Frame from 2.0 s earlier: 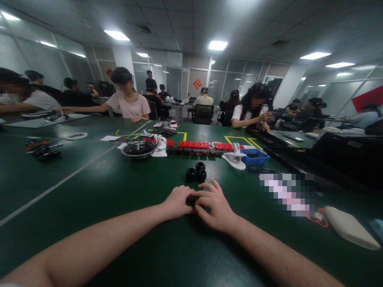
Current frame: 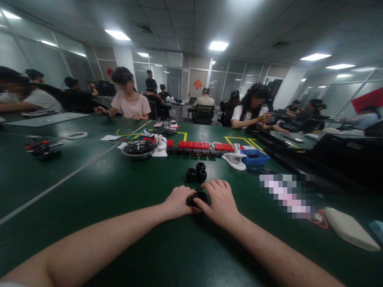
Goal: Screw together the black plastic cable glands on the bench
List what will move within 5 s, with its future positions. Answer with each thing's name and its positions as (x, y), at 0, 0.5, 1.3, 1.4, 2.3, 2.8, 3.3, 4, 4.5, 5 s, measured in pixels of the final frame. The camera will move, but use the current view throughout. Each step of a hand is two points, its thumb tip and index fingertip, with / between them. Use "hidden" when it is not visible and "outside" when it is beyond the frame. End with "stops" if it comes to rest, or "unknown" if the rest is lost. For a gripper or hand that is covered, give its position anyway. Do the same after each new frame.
black cable gland cap nut: (202, 197) (201, 200) hidden hidden (200, 199) (198, 206) (201, 197) (199, 206) (200, 200) (202, 196)
right hand: (256, 196)/(261, 188) (260, 201)/(255, 193) (255, 211)/(249, 213) (257, 209)/(250, 208) (254, 205)/(254, 193) (253, 210)/(252, 209) (258, 197)/(256, 190) (257, 207)/(250, 202) (256, 210)/(251, 214) (257, 195)/(262, 187)

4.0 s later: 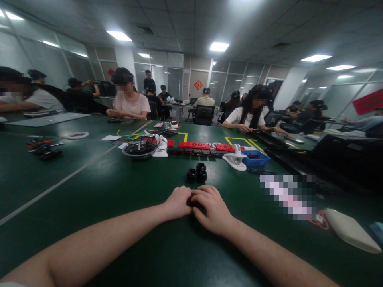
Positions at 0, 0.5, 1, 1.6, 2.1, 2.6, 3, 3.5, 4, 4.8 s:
black cable gland cap nut: (199, 206) (201, 201) (202, 196) (202, 200) (200, 201) (200, 205) (201, 201) (202, 196) (201, 201) (200, 202)
right hand: (257, 207)/(251, 202) (256, 211)/(251, 215) (258, 196)/(262, 188) (259, 202)/(254, 193) (262, 207)/(252, 198) (256, 211)/(252, 203) (257, 208)/(253, 207) (256, 198)/(262, 192) (259, 205)/(254, 197) (259, 203)/(255, 198)

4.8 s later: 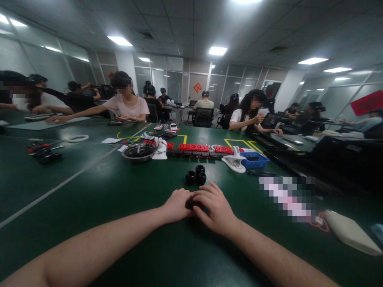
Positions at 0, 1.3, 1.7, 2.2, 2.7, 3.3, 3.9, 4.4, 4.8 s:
right hand: (258, 206)/(254, 201) (255, 214)/(253, 217) (258, 202)/(257, 196) (259, 202)/(257, 195) (259, 214)/(252, 213) (260, 204)/(257, 196) (256, 202)/(259, 195) (255, 209)/(251, 197) (253, 216)/(247, 212)

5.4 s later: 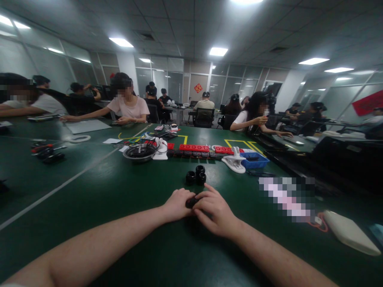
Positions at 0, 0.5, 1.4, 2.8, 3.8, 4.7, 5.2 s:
black cable gland threaded body: (190, 203) (192, 203) (197, 203) (198, 200) (240, 249) (290, 226) (287, 225)
black cable gland cap nut: (197, 202) (202, 197) (214, 199) hidden (213, 197) stops
left hand: (258, 209)/(254, 201) (259, 212)/(253, 201) (260, 211)/(256, 199) (255, 218)/(255, 192) unknown
right hand: (257, 208)/(253, 209) (261, 202)/(257, 188) (276, 207)/(267, 183) (257, 204)/(257, 193) (314, 275)/(298, 249) (374, 237)/(374, 227) (375, 232)/(376, 220)

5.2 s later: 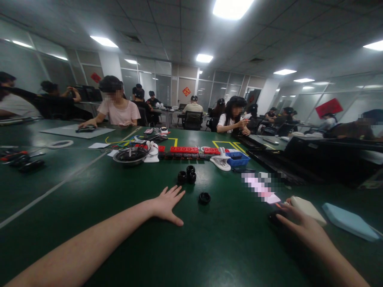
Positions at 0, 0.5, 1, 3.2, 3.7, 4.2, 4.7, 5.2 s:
black cable gland cap nut: (204, 198) (204, 200) (218, 219) (289, 222) stops
black plastic cable gland: (190, 170) (190, 170) (190, 170) (190, 170) (190, 170) (189, 176) (209, 180) (212, 198)
right hand: (343, 212)/(345, 204) (262, 197)/(267, 180) (276, 223)/(277, 213) (341, 217)/(349, 203) (295, 180)/(296, 172) (246, 160)/(247, 159) (265, 166)/(266, 166) (271, 182)/(271, 183)

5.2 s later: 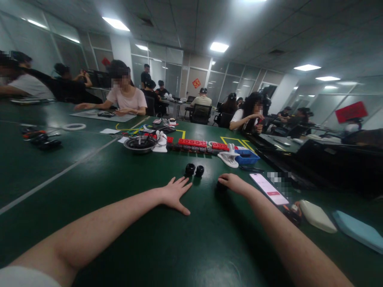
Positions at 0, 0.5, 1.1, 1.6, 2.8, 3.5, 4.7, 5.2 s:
black plastic cable gland: (221, 186) (201, 201) (196, 198) (201, 197) (202, 195) (203, 194) (204, 194) (200, 194)
right hand: (279, 177)/(278, 178) (258, 195)/(255, 187) (248, 200)/(249, 187) (252, 201)/(253, 187) (261, 192)/(260, 174) (255, 201)/(253, 192) (251, 200)/(259, 185) (250, 202)/(250, 190)

